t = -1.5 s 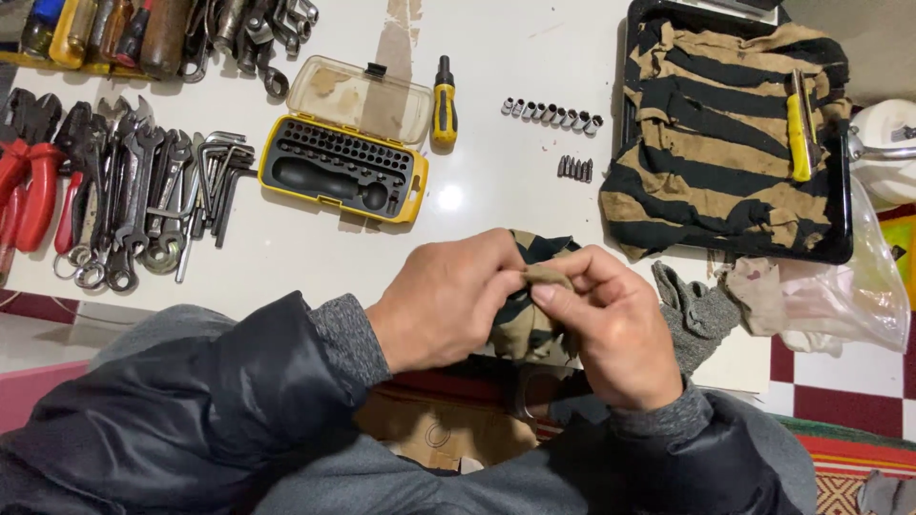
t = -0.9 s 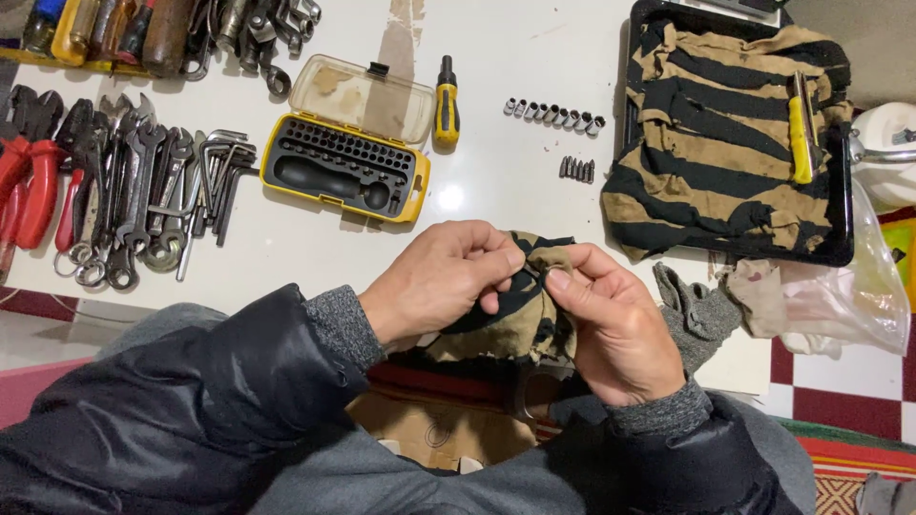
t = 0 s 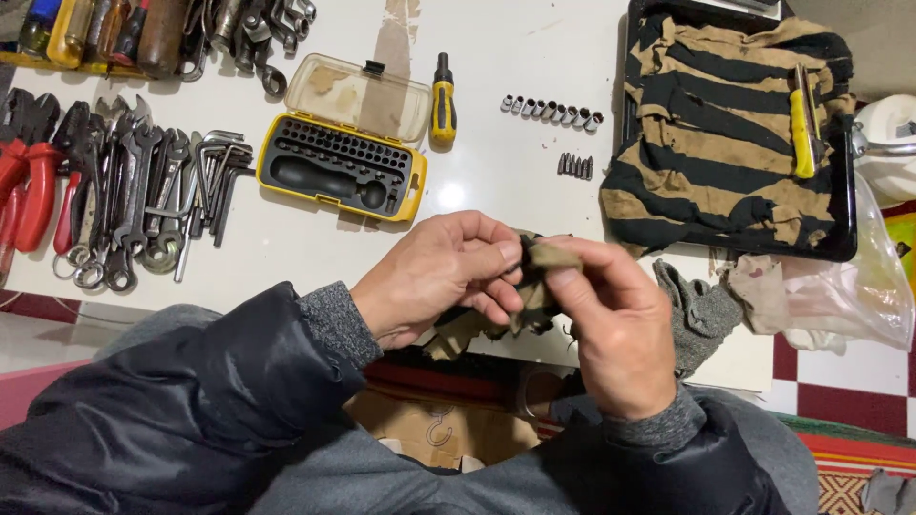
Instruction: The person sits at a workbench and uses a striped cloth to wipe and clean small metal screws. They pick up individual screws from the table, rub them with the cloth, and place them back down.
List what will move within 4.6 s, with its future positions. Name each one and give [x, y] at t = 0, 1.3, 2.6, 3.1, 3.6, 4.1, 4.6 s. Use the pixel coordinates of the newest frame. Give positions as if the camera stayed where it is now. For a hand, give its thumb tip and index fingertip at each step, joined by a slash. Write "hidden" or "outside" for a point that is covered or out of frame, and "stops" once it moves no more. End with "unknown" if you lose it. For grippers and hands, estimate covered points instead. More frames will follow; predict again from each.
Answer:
left hand: [520, 252]/[515, 251] [524, 272]/[529, 276] [516, 281]/[524, 285] [518, 273]/[520, 284] [523, 276]/[520, 285] stops
right hand: [555, 269]/[546, 250] [552, 275]/[547, 263] [544, 276]/[538, 264] [546, 280]/[539, 262] [547, 279]/[539, 268] [551, 276]/[547, 261] [546, 276]/[544, 261]

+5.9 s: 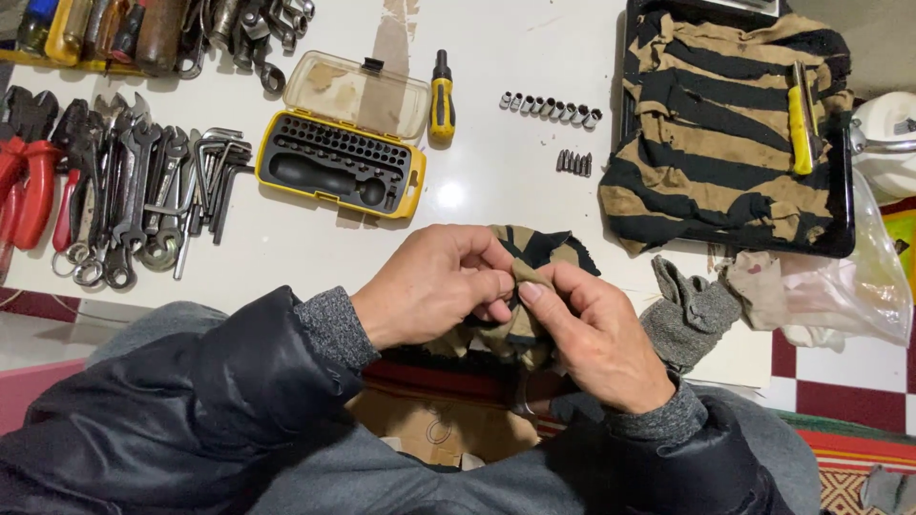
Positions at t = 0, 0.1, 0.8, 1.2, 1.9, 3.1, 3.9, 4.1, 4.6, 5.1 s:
tan and black striped wiping cloth: [521, 292] [521, 292] [521, 284] [522, 291] [529, 292] [532, 296] [542, 291] [592, 270] [556, 269] [560, 263]
small metal screwdriver bit: hidden hidden hidden [528, 272] hidden [514, 296] [519, 260] [514, 257] [490, 240] hidden
left hand: [509, 284]/[516, 279] [512, 282]/[522, 276] [514, 299]/[511, 296] [523, 277]/[520, 273] [523, 289]/[531, 284] [521, 280]/[529, 274] [506, 253]/[523, 261] [509, 258]/[514, 276] [477, 237]/[481, 244] [514, 180]/[513, 185]
right hand: [528, 287]/[512, 305] [536, 277]/[526, 295] [523, 296]/[517, 308] [554, 271]/[538, 254] [543, 275]/[532, 296] [572, 279]/[541, 274] [599, 266]/[585, 260] [675, 250]/[669, 234] [582, 300]/[567, 306] [575, 325]/[558, 312]

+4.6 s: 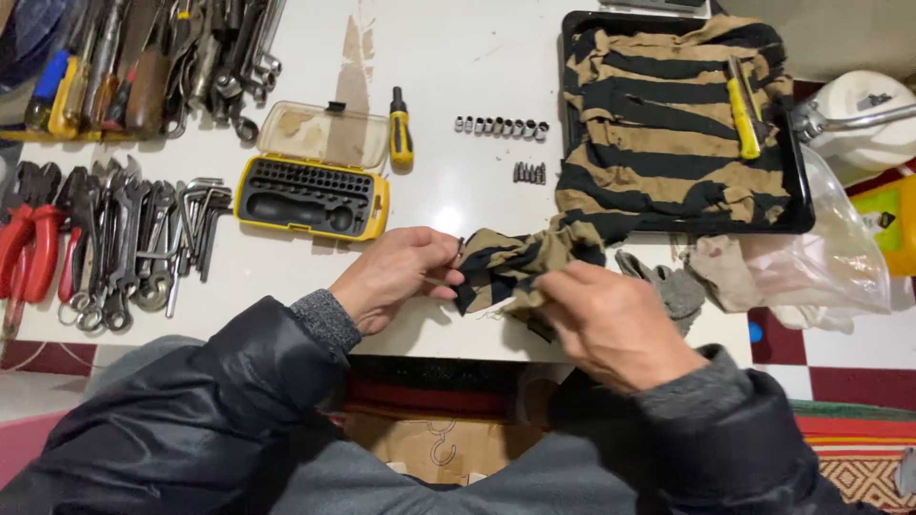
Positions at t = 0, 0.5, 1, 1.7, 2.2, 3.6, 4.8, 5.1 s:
tan and black striped wiping cloth: [524, 269] [531, 264] [544, 267] [538, 261] [538, 265] [533, 282] [523, 277] [526, 274]
small metal screwdriver bit: [461, 248] hidden hidden hidden [513, 167] [522, 167] stops
left hand: [451, 246]/[459, 253] [488, 192]/[489, 197] [506, 179]/[503, 181] [503, 171]/[510, 174] [509, 185]/[509, 164] [538, 309]/[533, 320] [556, 323]/[520, 341] [550, 280]/[514, 305]
right hand: [550, 296]/[538, 303] [550, 322]/[533, 311] [553, 321]/[542, 322] [549, 325]/[538, 320] [545, 322]/[536, 320] [459, 354]/[442, 349] [455, 371]/[412, 359] [449, 361]/[425, 356]

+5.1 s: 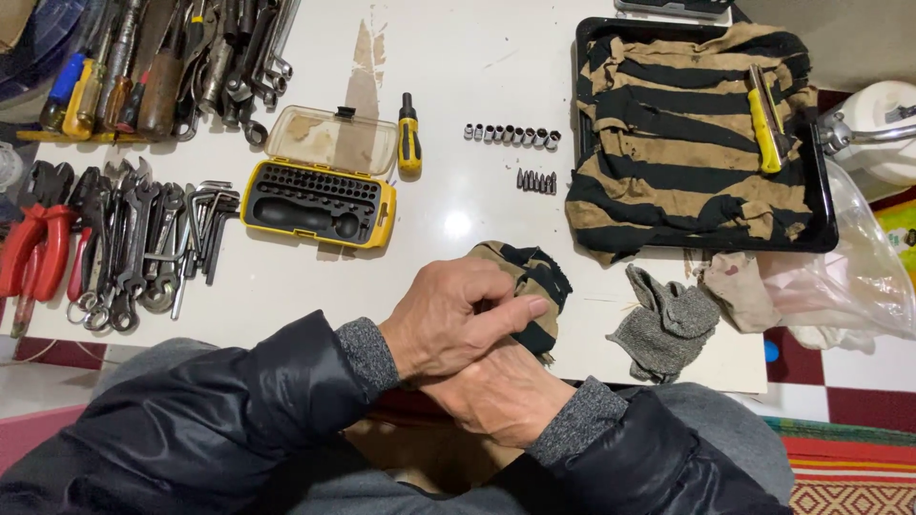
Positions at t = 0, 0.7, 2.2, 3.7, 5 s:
tan and black striped wiping cloth: [521, 289] [514, 291] [509, 301] [494, 302] [494, 300]
left hand: [540, 300]/[505, 323] [521, 334]/[479, 334] [496, 316]/[479, 326] [291, 177]/[287, 184] [286, 180]/[281, 188]
right hand: [442, 377]/[417, 371] [491, 326]/[470, 318] [436, 383]/[412, 372] [465, 365]/[451, 364] [466, 353]/[443, 337]

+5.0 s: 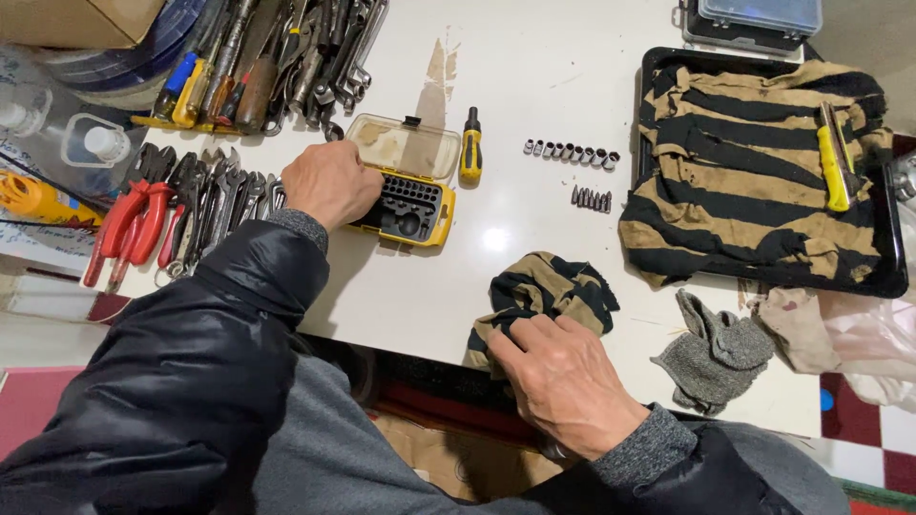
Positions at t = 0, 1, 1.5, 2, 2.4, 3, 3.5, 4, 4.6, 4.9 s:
tan and black striped wiping cloth: [544, 305] [527, 304] [539, 296] [535, 300] [542, 300] [543, 299] [562, 307] [558, 305] [565, 305] [534, 292]
left hand: [357, 176]/[351, 183] [520, 287]/[522, 294] [513, 262]/[521, 270] [528, 281]/[532, 288] [536, 290]/[535, 286] [540, 302]/[554, 287] [549, 298]/[559, 286] [556, 298]/[562, 285] [556, 298]/[570, 285] [548, 282]/[561, 273]
right hand: [512, 353]/[491, 334] [544, 280]/[538, 262] [572, 266]/[568, 247] [555, 269]/[547, 253] [561, 271]/[553, 258] [556, 275]/[550, 268] [585, 269]/[581, 252] [580, 267]/[582, 256] [588, 255]/[588, 250] [561, 276]/[547, 260]

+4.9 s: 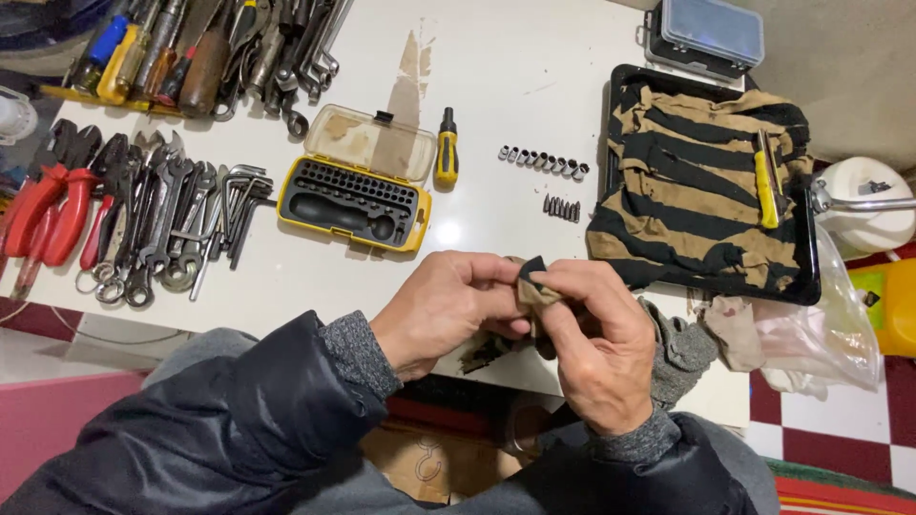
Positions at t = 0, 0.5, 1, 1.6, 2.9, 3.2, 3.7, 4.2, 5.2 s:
tan and black striped wiping cloth: [524, 312] [521, 310] [538, 312] [534, 312] [543, 320] [531, 319] [546, 319] [535, 314] [535, 314]
left hand: [535, 301]/[546, 291] [521, 298]/[539, 278] [528, 296]/[546, 269] [529, 302]/[552, 282] [535, 307]/[554, 283] [536, 299]/[558, 281] [536, 302]/[555, 285] [526, 296]/[545, 289] [529, 298]/[544, 285]
right hand: [550, 297]/[537, 281] [549, 303]/[537, 284] [561, 299]/[554, 283] [549, 304]/[546, 283] [568, 284]/[564, 267] [547, 297]/[537, 283] [561, 285]/[555, 270] [553, 295]/[544, 280] [564, 295]/[553, 279]

